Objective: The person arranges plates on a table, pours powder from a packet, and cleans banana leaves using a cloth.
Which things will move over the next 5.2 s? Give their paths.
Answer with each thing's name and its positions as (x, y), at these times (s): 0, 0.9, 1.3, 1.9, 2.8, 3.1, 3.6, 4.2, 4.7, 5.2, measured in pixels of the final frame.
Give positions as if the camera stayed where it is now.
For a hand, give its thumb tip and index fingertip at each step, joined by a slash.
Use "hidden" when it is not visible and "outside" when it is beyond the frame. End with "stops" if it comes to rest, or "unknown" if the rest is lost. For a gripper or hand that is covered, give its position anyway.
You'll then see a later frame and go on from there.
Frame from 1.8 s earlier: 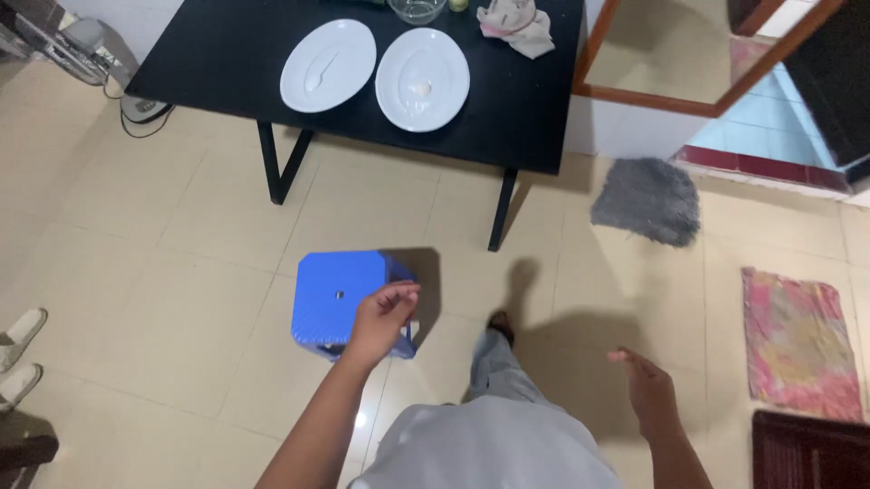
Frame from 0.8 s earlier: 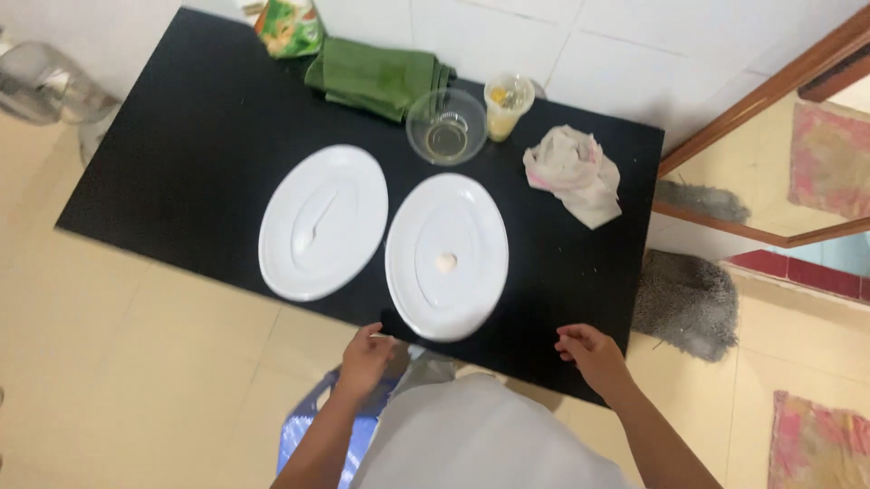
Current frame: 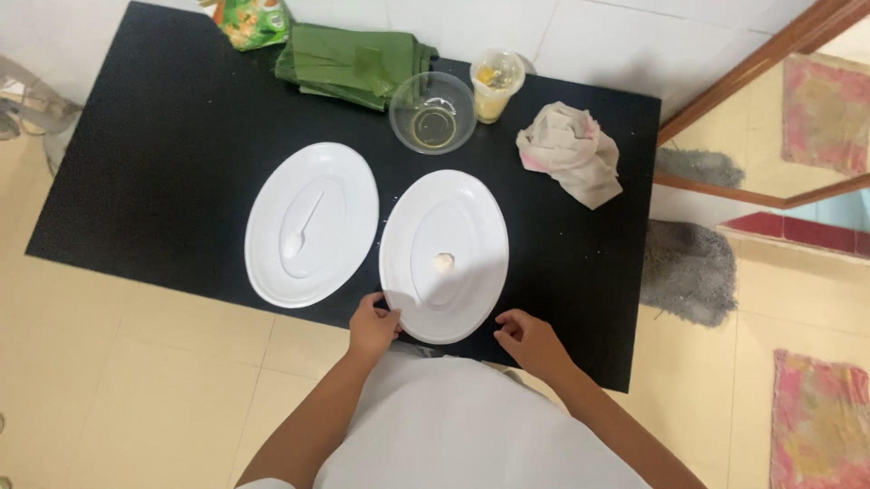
small white dough ball: (444, 262) (432, 268) (469, 241) (471, 214) (464, 215) stops
green and white tapioca starch packet: (249, 19) (249, 19) (249, 19) (249, 19) (249, 19) (249, 19) (242, 7) (138, 83) (245, 262) (334, 261)
left hand: (396, 310)/(380, 297) (376, 300)/(375, 292) (373, 299)/(371, 290) (368, 298)/(360, 287) (226, 259)/(234, 253) (136, 243)/(152, 240) (121, 256)/(137, 262) (129, 194)/(191, 182) (189, 244)/(252, 234) (248, 262)/(282, 260)
right hand: (497, 334)/(496, 320) (429, 274)/(431, 260) (463, 251)/(469, 232) (478, 223)/(483, 214) (375, 201)/(387, 182) outside outside (72, 21)/(95, 32) (213, 230)/(221, 241) (379, 245)/(374, 244)

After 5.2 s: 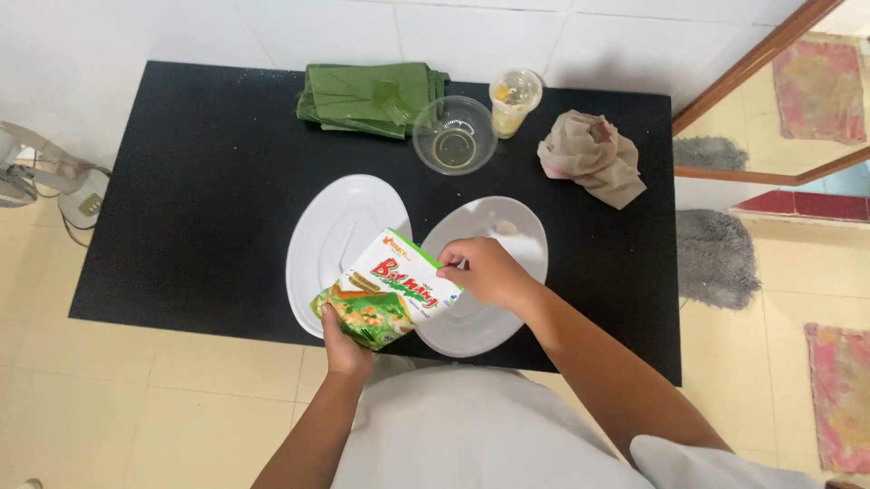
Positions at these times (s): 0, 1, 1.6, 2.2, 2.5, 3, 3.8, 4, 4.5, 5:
green and white tapioca starch packet: (385, 289) (405, 297) (416, 301) (410, 300) (409, 300) (412, 301) (411, 301) (412, 300) (394, 293) (386, 272)
left hand: (319, 300)/(342, 295) (370, 299)/(363, 298) (388, 304)/(371, 298) (376, 301)/(365, 300) (377, 302)/(364, 299) (381, 303)/(367, 300) (378, 302)/(367, 301) (378, 302)/(366, 301) (345, 297)/(344, 296) (333, 270)/(382, 269)
right hand: (446, 270)/(440, 269) (472, 290)/(470, 292) (473, 296)/(468, 296) (468, 295)/(464, 297) (465, 298)/(463, 302) (466, 297)/(464, 301) (467, 297)/(464, 302) (469, 292)/(464, 298) (458, 286)/(460, 283) (409, 243)/(410, 241)

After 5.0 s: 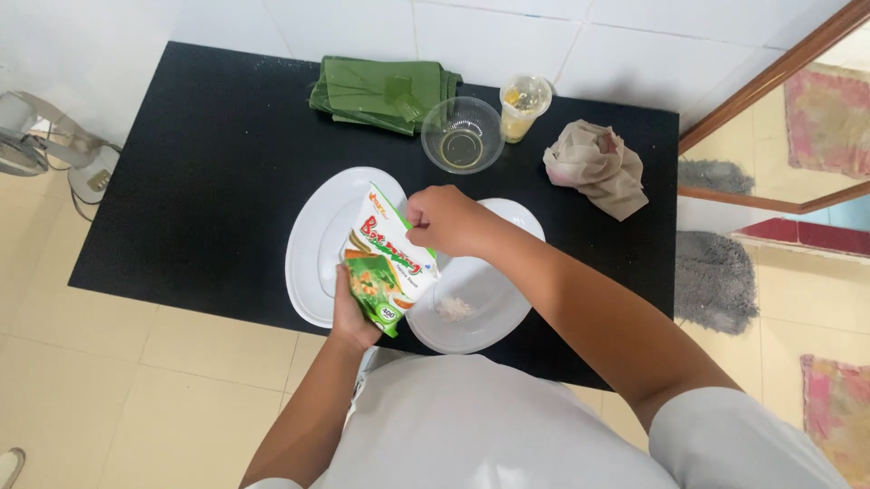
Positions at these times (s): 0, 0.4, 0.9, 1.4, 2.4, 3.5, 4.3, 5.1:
green and white tapioca starch packet: (387, 261) (406, 262) (403, 257) (416, 259) (375, 237) (228, 71) (266, 31) (269, 31)
left hand: (336, 252)/(384, 256) (367, 254)/(412, 260) (362, 257)/(407, 258) (387, 267)/(431, 290) (298, 321)/(315, 314) (126, 292)/(148, 290) (141, 290)/(156, 288) (161, 283)/(176, 282)
right hand: (413, 231)/(414, 230) (418, 226)/(430, 228) (436, 226)/(446, 241) (430, 210)/(438, 225) (389, 226)/(418, 240) (237, 45)/(251, 54) outside/(289, 7) (319, 136)/(327, 126)

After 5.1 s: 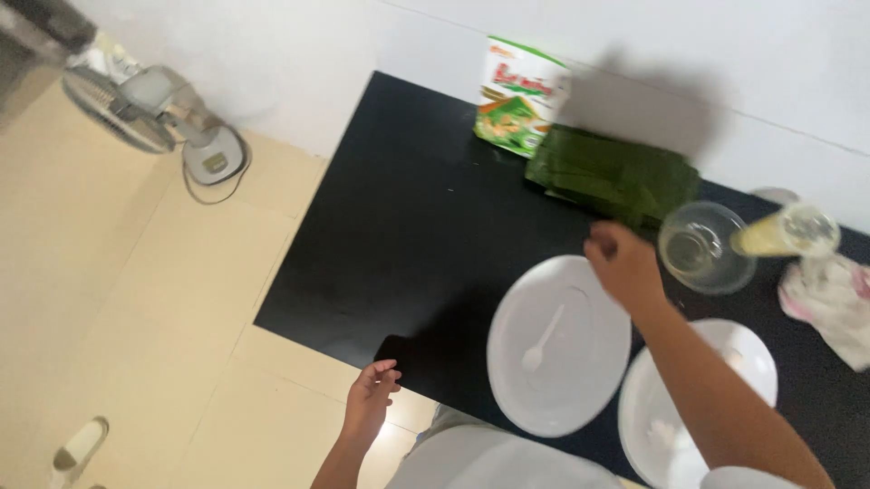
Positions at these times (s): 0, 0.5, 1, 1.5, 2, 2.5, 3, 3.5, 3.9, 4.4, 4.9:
white oval plate: (693, 405) (693, 405) (693, 405) (677, 396) (675, 397) (685, 397) (695, 397) (708, 395) (699, 391) (722, 403) (728, 410)
small white dough ball: (734, 359) (734, 359) (734, 359) (729, 358) (719, 355) (735, 374) (745, 364) (760, 358) stops
left hand: (391, 370)/(397, 364) (559, 397)/(554, 386) (679, 470)/(661, 453) (674, 478)/(660, 462) (668, 464)/(650, 449) (676, 452)/(652, 437) (689, 458)/(666, 441) (719, 488)/(695, 464) (635, 450)/(615, 429) (627, 477)/(607, 457) (650, 477)/(624, 457)
right hand: (593, 247)/(595, 232) (786, 448)/(778, 441) outside/(800, 484) (752, 386)/(761, 360) (744, 377)/(747, 356) (763, 397)/(758, 381) (777, 387)/(778, 361) (810, 457)/(813, 455) (811, 457)/(816, 450) (842, 440)/(848, 439) (809, 424)/(811, 422)

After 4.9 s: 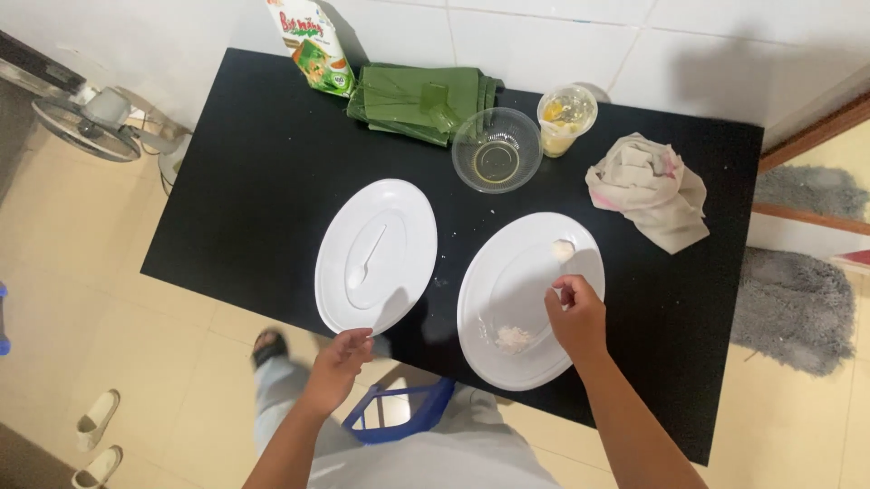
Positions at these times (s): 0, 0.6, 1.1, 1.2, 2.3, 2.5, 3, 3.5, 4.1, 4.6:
left hand: (369, 342)/(374, 335) (352, 334)/(358, 329) (328, 351)/(337, 344) (330, 344)/(340, 338) (275, 309)/(292, 299) (277, 305)/(292, 295) (288, 289)/(301, 277) (294, 295)/(305, 291) (294, 299)/(302, 296) (314, 296)/(324, 297)
right hand: (550, 292)/(553, 291) (518, 295)/(521, 294) (497, 302)/(498, 300) (504, 306)/(505, 303) (394, 318)/(397, 317) (391, 319)/(394, 317) (388, 305)/(389, 307) (388, 313)/(388, 312) (412, 307)/(411, 303) (444, 307)/(440, 305)

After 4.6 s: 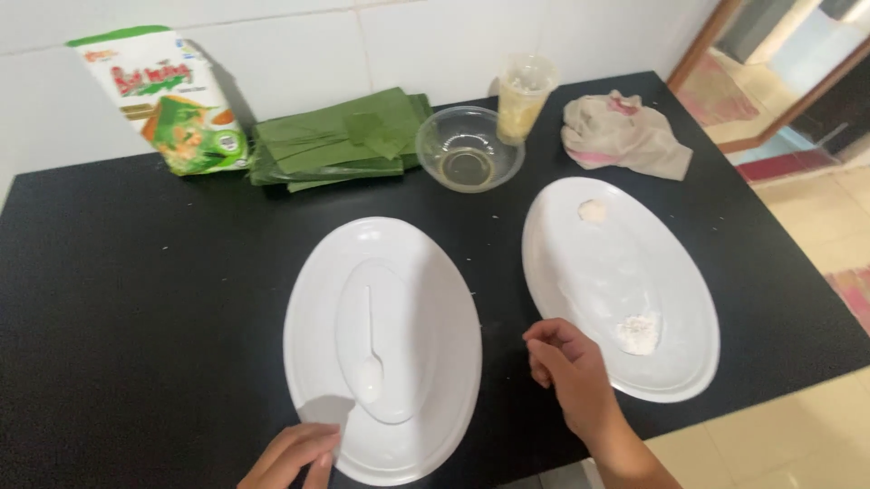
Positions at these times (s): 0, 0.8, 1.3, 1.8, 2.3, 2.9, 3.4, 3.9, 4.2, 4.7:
small banana leaf piece: (370, 132) (370, 132) (370, 132) (365, 135) (371, 135) (368, 136) (360, 129) (323, 106) (230, 148) (218, 267)
left hand: (326, 447)/(344, 440) (284, 362)/(286, 347) (281, 359)/(283, 349) (282, 353)/(285, 348) (283, 353)/(285, 349) (282, 355)/(285, 352) stops
right hand: (535, 343)/(528, 344) (400, 159)/(400, 156) (389, 153)/(384, 139) (356, 123)/(370, 109) (363, 148)/(358, 115) (364, 145)/(366, 125) (370, 127)/(366, 127) (355, 91)/(343, 86) (266, 144)/(261, 128) (242, 252)/(235, 225)

